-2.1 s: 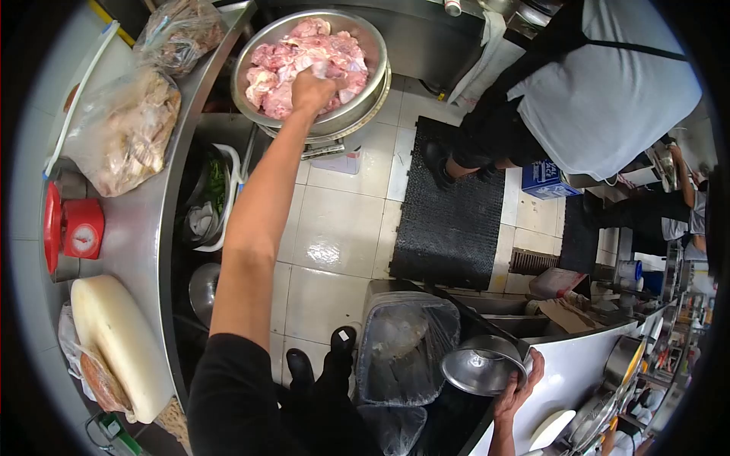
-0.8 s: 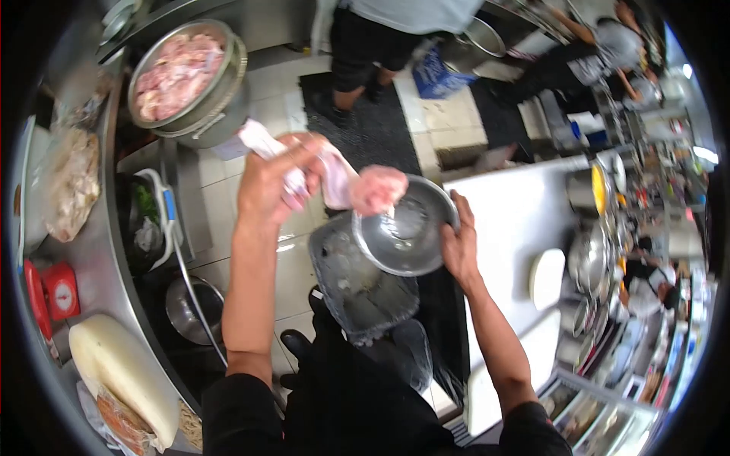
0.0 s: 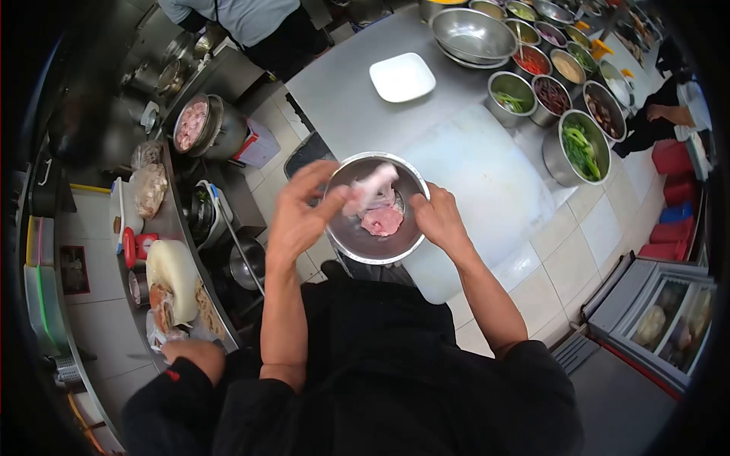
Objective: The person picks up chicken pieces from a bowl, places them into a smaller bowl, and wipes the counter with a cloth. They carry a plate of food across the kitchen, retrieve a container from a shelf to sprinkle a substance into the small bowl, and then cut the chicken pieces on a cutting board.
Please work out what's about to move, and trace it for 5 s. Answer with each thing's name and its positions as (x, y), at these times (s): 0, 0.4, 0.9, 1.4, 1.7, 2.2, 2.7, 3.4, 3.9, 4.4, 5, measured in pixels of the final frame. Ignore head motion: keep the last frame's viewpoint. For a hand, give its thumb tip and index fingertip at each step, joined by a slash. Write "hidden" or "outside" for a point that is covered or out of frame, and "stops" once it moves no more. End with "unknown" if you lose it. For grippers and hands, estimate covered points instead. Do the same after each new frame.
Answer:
small steel bowl: (378, 209) (437, 250) (497, 322) (562, 312) (598, 284) (641, 207) (644, 172) (596, 161) (491, 187) (485, 182) (488, 181)
raw chicken leg: (378, 202) (438, 253) (490, 319) (561, 312) (600, 286) (634, 207) (638, 173) (593, 164) (492, 188) stops
left hand: (352, 192)/(345, 168) (407, 267)/(403, 261) (466, 324)/(475, 318) (537, 316)/(543, 312) (578, 293)/(585, 282) (624, 204)/(624, 203) (599, 138)/(598, 142) (463, 182)/(463, 184) (408, 174)/(410, 174) stops
right hand: (421, 193)/(416, 187) (478, 249)/(473, 242) (493, 318)/(501, 297) (613, 312)/(619, 300) (599, 294)/(609, 272) (653, 205)/(650, 190) (657, 181)/(651, 174) (614, 152)/(604, 147) (518, 183)/(506, 175) (510, 188)/(499, 174) (512, 188)/(499, 176)

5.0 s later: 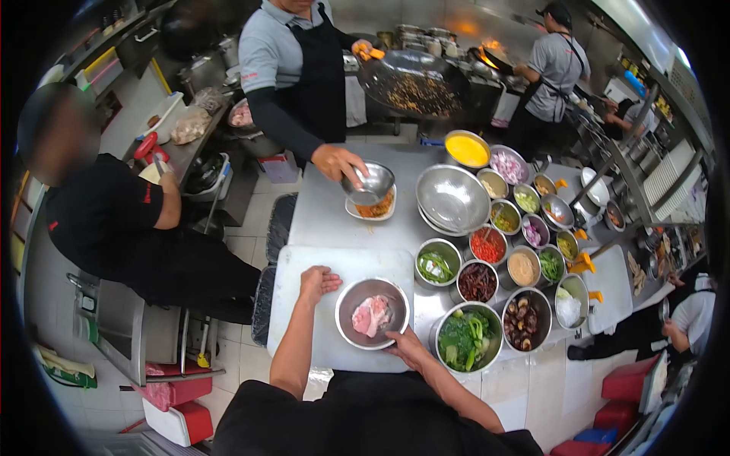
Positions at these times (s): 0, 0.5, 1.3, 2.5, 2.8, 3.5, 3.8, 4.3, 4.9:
fried chicken piece: hidden hidden (341, 190) (333, 193) (356, 194) hidden hidden hidden hidden
left hand: (326, 267)/(330, 268) (326, 266)/(330, 268) (327, 266)/(331, 268) (334, 200)/(328, 198) (357, 204)/(346, 200) (284, 414)/(287, 417) (311, 428)/(308, 427) (286, 373)/(290, 376) (319, 253)/(321, 251)
right hand: (385, 331)/(387, 317) (383, 331)/(385, 320) (381, 331)/(382, 322) (380, 332)/(392, 325) (380, 332)/(391, 320) (376, 328)/(386, 312) (378, 329)/(389, 317) (384, 361)/(415, 351) (389, 225)/(403, 216)

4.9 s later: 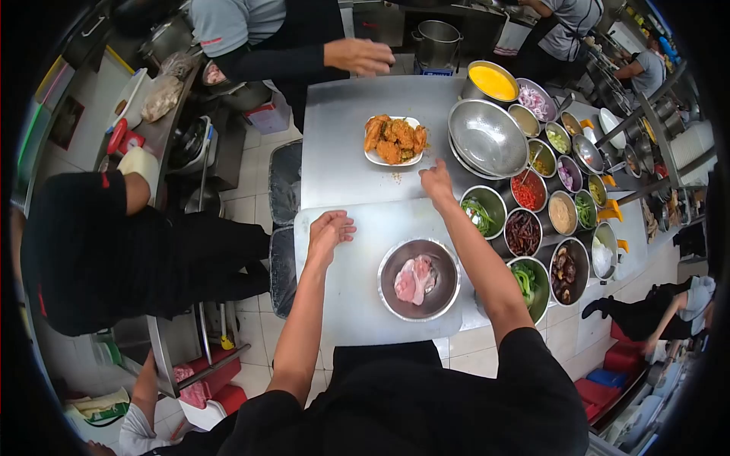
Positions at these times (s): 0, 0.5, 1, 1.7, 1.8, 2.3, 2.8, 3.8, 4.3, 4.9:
white square plate: (394, 140) (392, 140) (390, 140) (307, 157) (298, 165) (275, 224) (267, 282) (279, 334) (493, 356) (579, 342)
left hand: (344, 215)/(345, 211) (377, 157)/(376, 154) (369, 156)/(372, 154) (291, 179)/(294, 175) (281, 189)/(286, 184) (261, 254)/(263, 245) (262, 312)/(261, 302) (264, 362)/(260, 340) (464, 379)/(470, 349) (563, 347)/(565, 334)
right hand: (420, 171)/(433, 158) (416, 142)/(427, 130) (407, 144)/(413, 131) (403, 143)/(409, 128) (417, 124)/(433, 113) (314, 166)/(320, 145) (316, 171)/(331, 147) (383, 331)/(382, 339) (469, 433)/(468, 438) (486, 425)/(482, 429)

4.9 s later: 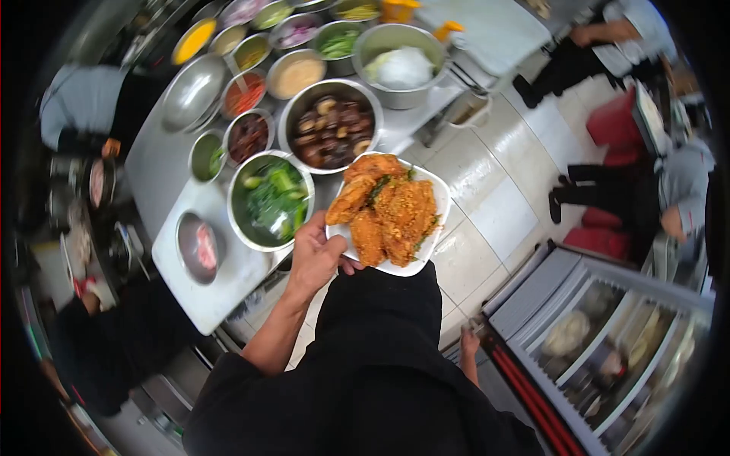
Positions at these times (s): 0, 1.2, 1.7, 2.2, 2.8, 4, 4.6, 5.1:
white square plate: (388, 213) hidden (635, 89) (659, 96) (671, 97) hidden hidden hidden

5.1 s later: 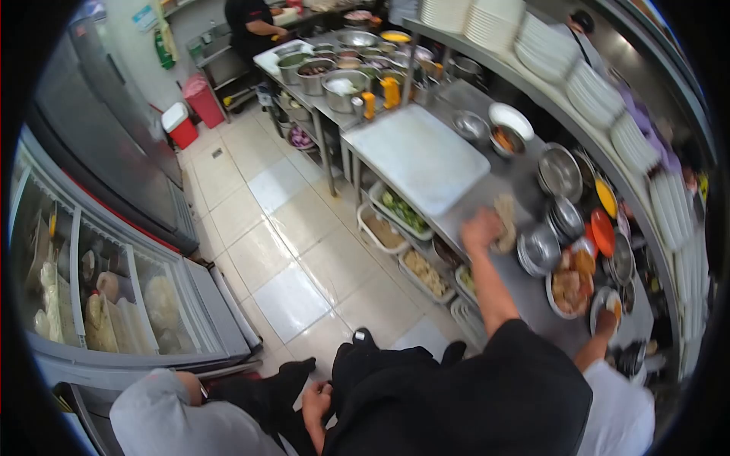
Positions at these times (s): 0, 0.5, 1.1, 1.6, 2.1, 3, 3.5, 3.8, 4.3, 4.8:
beige cloth: (503, 222) (510, 219) (277, 104) (262, 79) (225, 57) (367, 49) (316, 38) (301, 34) (380, 52) (317, 38)
left hand: (328, 384)/(324, 381) (286, 244)/(282, 244) (259, 105)/(270, 109) (257, 65)/(258, 70) (232, 59)/(230, 60) (222, 84)/(219, 89) (231, 88)/(229, 93) (235, 87)/(233, 91) (221, 98)/(219, 104) (218, 104)/(218, 109)
right hand: (468, 221)/(482, 205) (541, 193)/(535, 189) (277, 86)/(278, 82) (276, 70)/(283, 78) (232, 55)/(226, 58) (359, 43)/(369, 42) (312, 38)/(315, 35) (304, 29)/(305, 30) (375, 46)/(383, 45) (320, 36)/(321, 35)

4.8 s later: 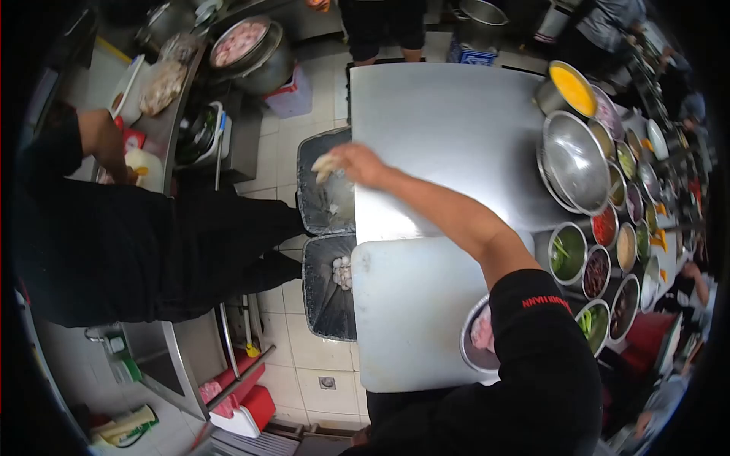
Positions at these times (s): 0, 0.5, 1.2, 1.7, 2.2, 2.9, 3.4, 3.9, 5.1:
small steel bowl: (484, 335) (484, 335) (484, 335) (484, 335) (484, 335) (484, 335) (489, 316) (575, 362) (563, 407)
raw chicken leg: (484, 331) (484, 331) (484, 331) (484, 331) (484, 331) (484, 331) (482, 317) (567, 360) (556, 403)
beige cloth: (327, 165) (326, 232) (420, 352) stops
left hand: (367, 425)/(368, 422) (346, 413)/(350, 414) (361, 389)/(361, 394) (373, 431)/(372, 418) (406, 404)/(400, 410) (411, 410)/(403, 401) (462, 321)/(455, 310) (537, 372)/(531, 365) (537, 416)/(534, 393)
right hand: (341, 160)/(332, 152) (335, 236)/(322, 228) (444, 397)/(449, 389) (481, 393)/(484, 386) (476, 414)/(461, 411) (438, 414)/(439, 415) (507, 408)/(505, 406) (561, 390)/(553, 390) (539, 389)/(539, 386)

